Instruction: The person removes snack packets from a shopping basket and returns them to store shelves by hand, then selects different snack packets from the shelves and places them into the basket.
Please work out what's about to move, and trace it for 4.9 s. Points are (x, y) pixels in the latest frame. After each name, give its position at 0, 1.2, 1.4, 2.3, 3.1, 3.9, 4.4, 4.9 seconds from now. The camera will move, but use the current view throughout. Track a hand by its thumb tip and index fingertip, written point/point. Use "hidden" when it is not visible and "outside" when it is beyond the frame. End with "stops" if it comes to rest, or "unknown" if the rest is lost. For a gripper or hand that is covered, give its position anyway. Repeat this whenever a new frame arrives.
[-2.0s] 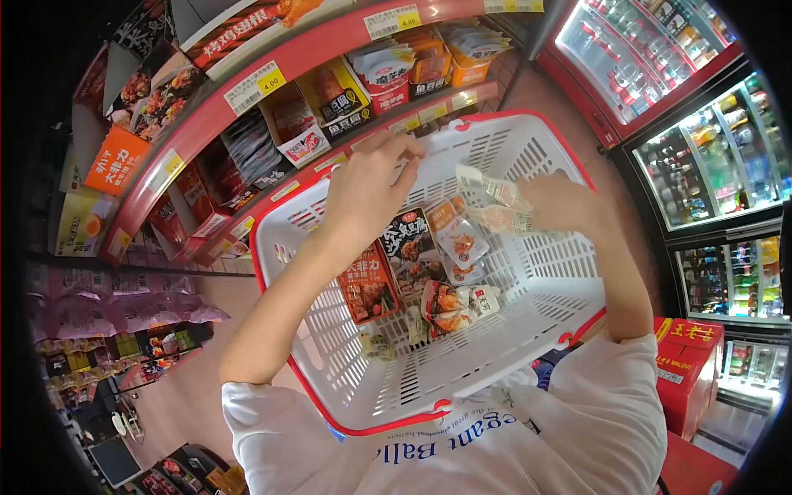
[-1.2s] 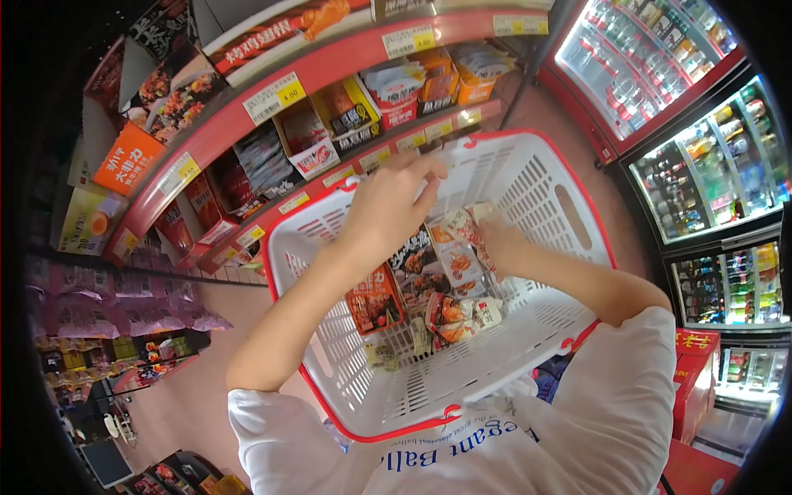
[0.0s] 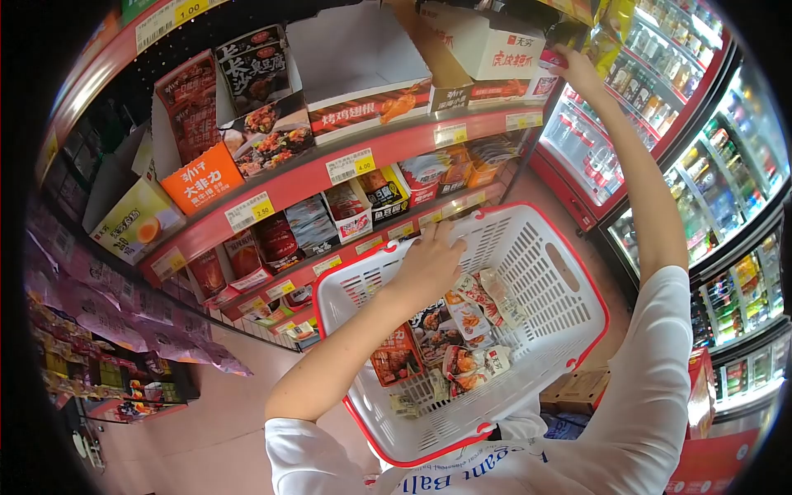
pink and white snack packets: (553, 58) (489, 242) (479, 254) (509, 286) (509, 351) (504, 355) (517, 319) (486, 237)
left hand: (456, 269)/(460, 249) (470, 224)/(470, 223) (484, 258)/(477, 241) (465, 246)/(458, 233) (463, 254)/(460, 240) (463, 254)/(462, 242) (467, 253)/(461, 244) (473, 252)/(454, 221)
right hand: (550, 66)/(550, 47) (506, 213)/(494, 206) (486, 223)/(475, 223) (508, 286)/(500, 274) (510, 338)/(504, 332) (519, 352)/(507, 343) (521, 321)/(520, 310) (489, 251)/(478, 240)

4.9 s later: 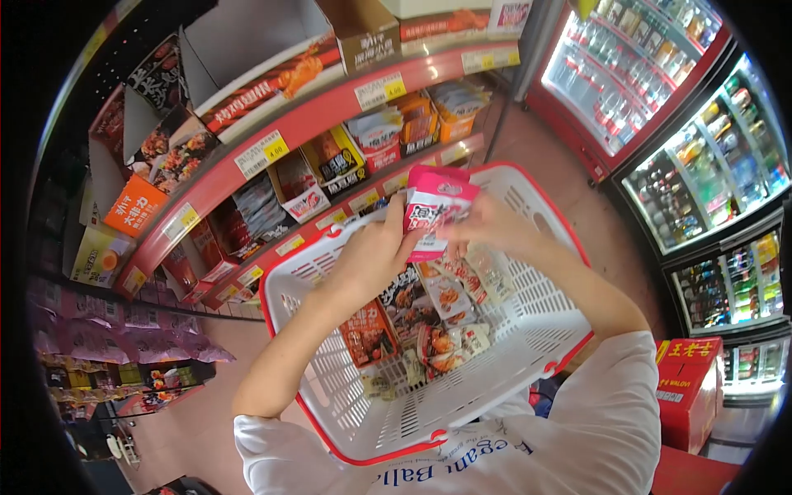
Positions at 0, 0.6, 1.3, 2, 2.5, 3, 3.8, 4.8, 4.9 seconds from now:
cream and red snack packets: (483, 272) (483, 272) (483, 272) (483, 272) (483, 272) (460, 264) (454, 261) (455, 200) (454, 177)
pink and white snack packets: (436, 212) outside outside outside stops
left hand: (420, 232)/(397, 194) (411, 231)/(416, 204) unknown
right hand: (437, 232)/(428, 215) (566, 3)/outside outside outside (525, 18)/outside (469, 293)/(469, 244) (469, 274)/(463, 239) (454, 203)/(441, 188) (454, 185)/(444, 170)

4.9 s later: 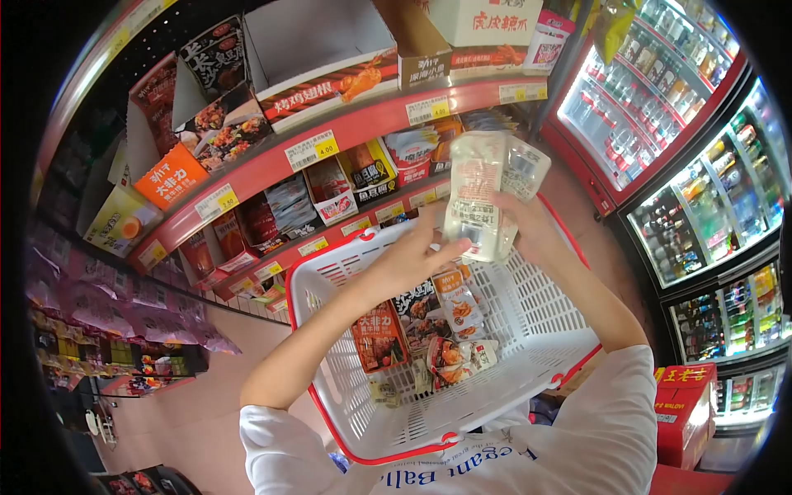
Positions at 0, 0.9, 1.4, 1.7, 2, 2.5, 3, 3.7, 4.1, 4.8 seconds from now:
cream and red snack packets: (489, 196) (433, 158) (512, 74) outside outside outside outside outside outside hidden
left hand: (465, 239)/(454, 215) (426, 201)/(409, 175) (444, 219)/(442, 176) (459, 247)/(462, 215) (457, 252)/(459, 223) (457, 265)/(457, 240) (454, 270)/(457, 250) (453, 275)/(451, 258) (452, 276)/(452, 258) (445, 276)/(445, 261)
right hand: (486, 203)/(476, 189) (443, 186)/(438, 167) (528, 91)/(523, 73) (548, 4)/(538, 10) outside outside outside outside outside outside

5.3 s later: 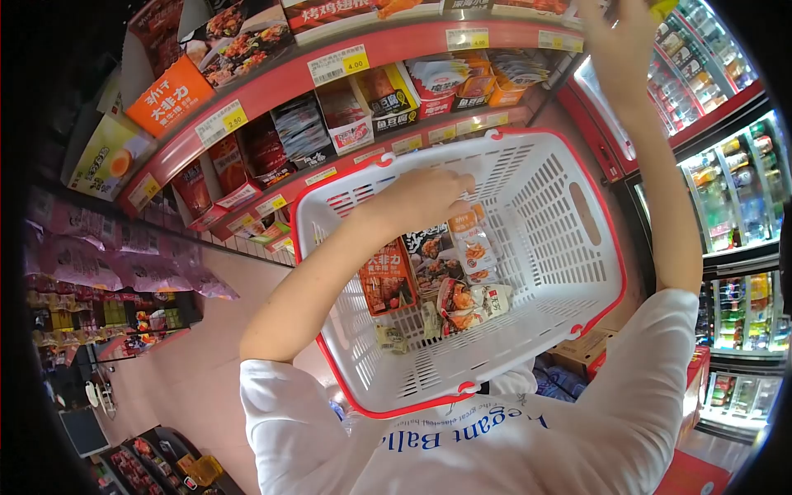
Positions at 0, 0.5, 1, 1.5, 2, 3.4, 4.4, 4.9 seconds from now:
orange and white fish snack packets: (473, 245) (474, 242) (474, 235) (473, 236) (500, 242) (516, 132) (509, 135) (504, 138)
left hand: (466, 206)/(466, 192) (450, 221)/(451, 201) (450, 217)/(452, 196) (450, 218)/(452, 197) (458, 204)/(453, 187) (467, 155)/(456, 148) (485, 137)/(476, 136) (457, 118)/(486, 145)
right hand: outside (476, 248)/(488, 218) (466, 242)/(480, 211) (467, 240)/(474, 205) (494, 239)/(476, 214) (523, 144)/(513, 119) (504, 160)/(506, 120) (503, 161)/(537, 87)

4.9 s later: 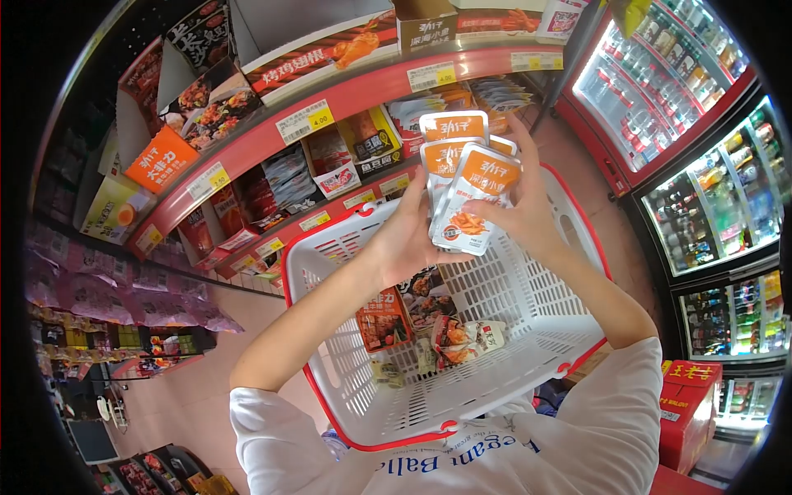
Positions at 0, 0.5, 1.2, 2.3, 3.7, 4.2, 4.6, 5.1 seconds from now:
orange and white fish snack packets: (468, 182) (470, 186) (468, 187) outside outside outside outside hidden
left hand: (422, 165)/(462, 185) (435, 173)/(460, 183) (434, 178)/(450, 185) (369, 136)/(355, 109) (426, 191)/(430, 181) (435, 209)/(443, 199) (441, 217)/(448, 208) (439, 221)/(445, 212)
right hand: (469, 206)/(505, 120) (464, 225)/(491, 120) (462, 205)/(487, 139) (467, 13)/outside outside outside outside outside

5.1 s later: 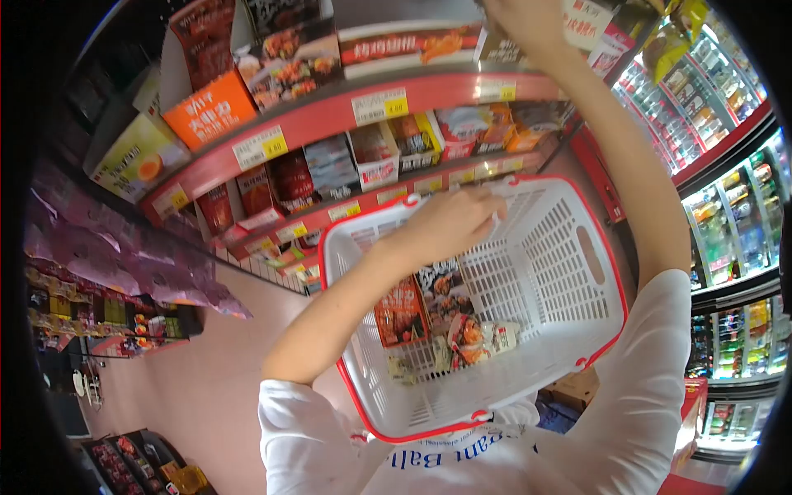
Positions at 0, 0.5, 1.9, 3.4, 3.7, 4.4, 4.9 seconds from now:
chicken wing snack packets: (481, 338) (481, 338) (500, 141) hidden hidden hidden hidden
black tofu snack packets: (443, 291) (443, 291) (443, 291) (443, 291) (443, 288) (447, 292) (502, 250)
left hand: (491, 222)/(497, 214) (468, 240)/(473, 226) (472, 142)/(471, 134) (471, 213)/(474, 205) (477, 223)/(480, 212) (475, 223)/(479, 212) (445, 123)/(477, 142)
right hand: outside (498, 290)/(494, 261) (509, 167)/(522, 128) (466, 279)/(463, 267) (459, 297)/(457, 284) (457, 290)/(444, 287) (516, 236)/(489, 230)

